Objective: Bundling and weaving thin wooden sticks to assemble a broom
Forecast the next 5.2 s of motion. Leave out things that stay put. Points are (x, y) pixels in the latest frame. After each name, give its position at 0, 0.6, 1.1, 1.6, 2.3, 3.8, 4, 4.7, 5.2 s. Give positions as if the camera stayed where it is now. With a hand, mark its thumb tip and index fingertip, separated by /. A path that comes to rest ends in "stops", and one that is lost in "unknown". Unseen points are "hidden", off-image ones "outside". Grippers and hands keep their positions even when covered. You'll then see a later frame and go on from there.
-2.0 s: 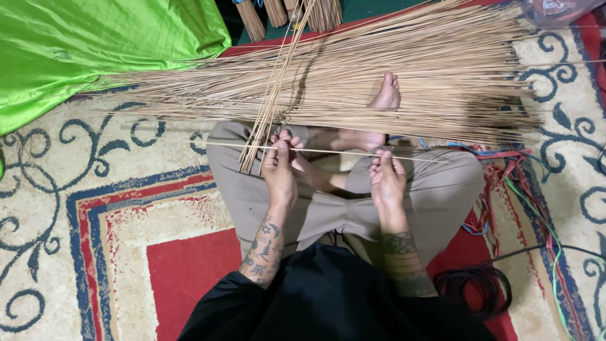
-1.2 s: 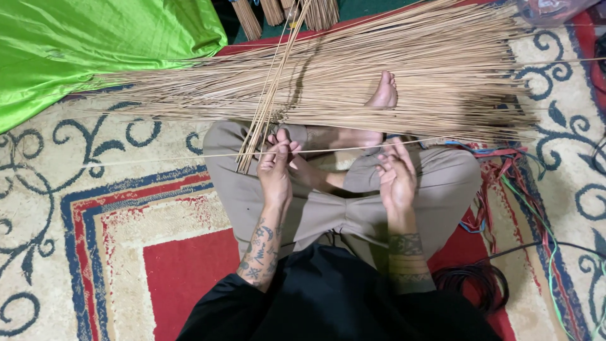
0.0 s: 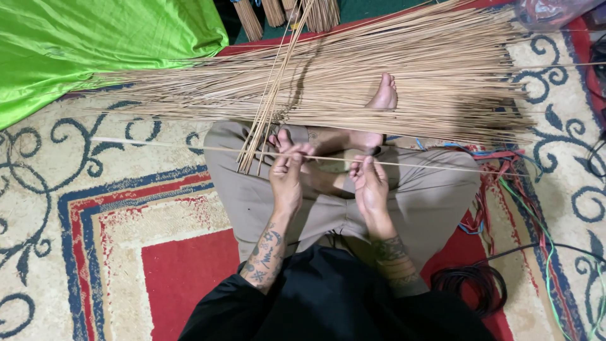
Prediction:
thin wooden stick: (311, 157) (369, 159) (396, 161) (414, 161) (437, 158) (330, 58) hidden hidden hidden
small bundle of wooden sticks: (271, 87) (271, 87) (271, 87) (271, 87) (271, 87) (299, 66) (369, 85) (320, 76) (298, 81)
left hand: (300, 153)/(298, 145) (293, 152)/(294, 144) (298, 158)/(297, 146) (280, 154)/(282, 147) (355, 199)/(355, 200) (285, 138)/(283, 137) (334, 179)/(333, 173) (295, 177)/(294, 168) (275, 162)/(273, 154)
right hand: (371, 157)/(359, 155) (387, 154)/(374, 153) (378, 157)/(368, 155) (385, 155)/(379, 157) (382, 157)/(374, 156) (346, 166)/(344, 159) (335, 146)/(337, 138) (292, 144)/(289, 137) (274, 156)/(277, 130)

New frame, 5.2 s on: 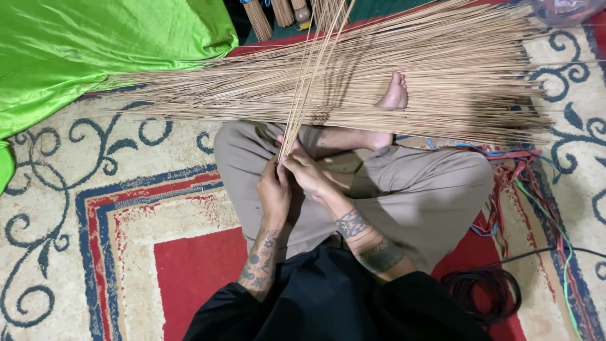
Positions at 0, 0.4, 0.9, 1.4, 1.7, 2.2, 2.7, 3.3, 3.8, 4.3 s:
small bundle of wooden sticks: (306, 81) (291, 74) (273, 60) (274, 64) (271, 68) (270, 79) stops
thin wooden stick: hidden hidden hidden hidden (373, 130) (581, 225) (366, 142) (339, 141) (272, 137) (227, 153)
left hand: (282, 162)/(280, 154) (270, 158)/(270, 151) (247, 131)/(243, 130) (254, 133)/(233, 123) (254, 145)/(244, 139) (307, 151)/(306, 142) (334, 143)/(340, 129) (307, 134)/(312, 122) (291, 139)/(292, 130) (264, 140)/(268, 148)
right hand: (281, 156)/(285, 130) (293, 150)/(289, 149) (351, 137)/(354, 117) (378, 129)/(379, 125) (422, 135)/(446, 141) (582, 226)/(581, 231) (373, 141)/(380, 138) (359, 140)/(352, 137) (371, 139)/(363, 136) (376, 148)/(397, 132)

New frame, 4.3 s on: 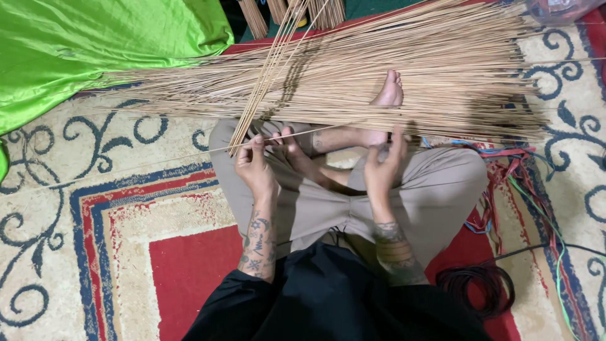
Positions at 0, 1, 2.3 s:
thin wooden stick: (223, 149) (406, 127) (378, 139)
left hand: (260, 136)/(264, 144) (331, 156)/(332, 151) (228, 144)/(224, 140)
right hand: (372, 144)/(393, 128) (350, 147)/(350, 143) (396, 136)/(397, 131)

